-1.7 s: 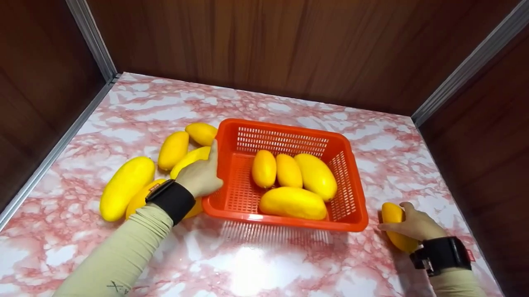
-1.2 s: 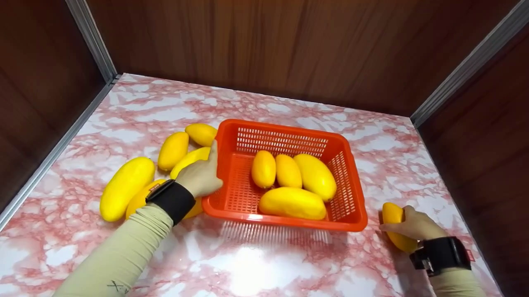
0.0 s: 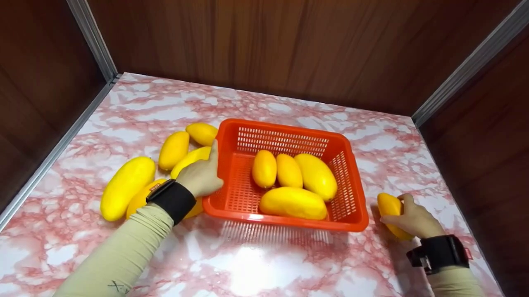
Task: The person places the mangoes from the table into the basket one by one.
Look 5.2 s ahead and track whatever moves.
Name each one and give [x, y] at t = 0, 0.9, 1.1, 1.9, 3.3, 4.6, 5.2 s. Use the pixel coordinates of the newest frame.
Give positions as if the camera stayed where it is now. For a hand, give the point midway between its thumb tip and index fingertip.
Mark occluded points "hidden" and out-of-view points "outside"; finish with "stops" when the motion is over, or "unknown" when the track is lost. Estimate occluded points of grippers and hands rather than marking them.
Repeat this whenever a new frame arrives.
yellow mango: [394, 216] [392, 187] [391, 182] [386, 164] [350, 145] [306, 152] [290, 154]
right hand: [393, 207] [395, 179] [395, 173] [390, 153] [355, 133] [308, 142] [291, 144]

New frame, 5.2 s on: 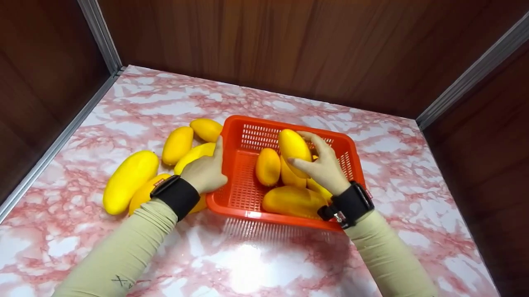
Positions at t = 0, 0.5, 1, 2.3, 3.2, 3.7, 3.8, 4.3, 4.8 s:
yellow mango: [295, 153] [279, 155] [267, 161] [251, 178] [249, 183] [248, 185] [248, 185] [246, 187] [244, 190]
right hand: [296, 143] [280, 146] [266, 149] [248, 166] [248, 171] [247, 172] [246, 173] [246, 179] [242, 180]

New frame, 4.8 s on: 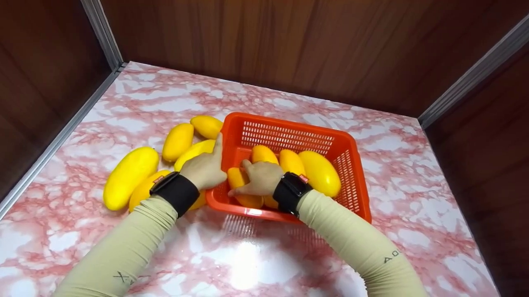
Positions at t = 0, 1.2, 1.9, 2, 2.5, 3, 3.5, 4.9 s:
left hand: [230, 147] [225, 149] [225, 150] [225, 149] [225, 150] [225, 151] [226, 150] [205, 182]
right hand: [242, 177] [288, 143] [330, 141] [335, 142] [354, 153] [354, 160] [348, 164] [349, 164]

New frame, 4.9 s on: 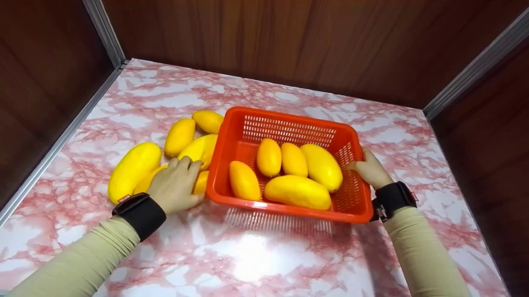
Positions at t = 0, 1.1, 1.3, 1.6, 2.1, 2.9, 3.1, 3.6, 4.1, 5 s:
yellow mango: [196, 185] [194, 186] [194, 186] [193, 183] [192, 170] [189, 157] [194, 154] [210, 148] [230, 150] [253, 167]
left hand: [207, 176] [205, 184] [204, 186] [204, 184] [204, 168] [201, 150] [208, 147] [221, 142] [238, 149] [256, 165]

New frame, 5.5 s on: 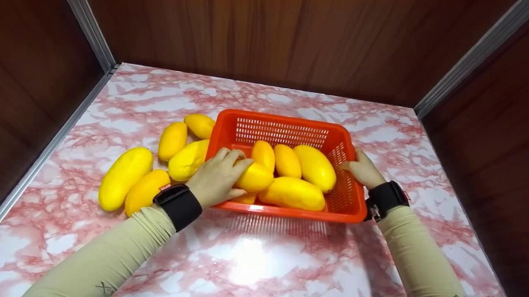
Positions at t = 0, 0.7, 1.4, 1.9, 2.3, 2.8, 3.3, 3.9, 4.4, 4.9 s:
yellow mango: [251, 177] [258, 184] stops
left hand: [255, 173] [262, 180] [266, 177] [266, 178] [265, 178] [262, 176] [251, 171] [240, 160] [224, 140] [209, 139]

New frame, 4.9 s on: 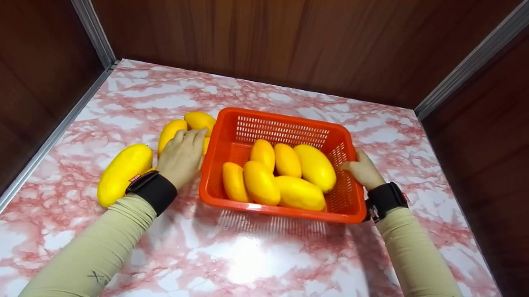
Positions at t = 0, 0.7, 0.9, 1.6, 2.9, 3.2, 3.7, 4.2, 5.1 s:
left hand: [210, 137] [204, 146] [204, 147] [198, 146] [200, 154] [199, 153] [199, 155] [199, 149] [196, 145]

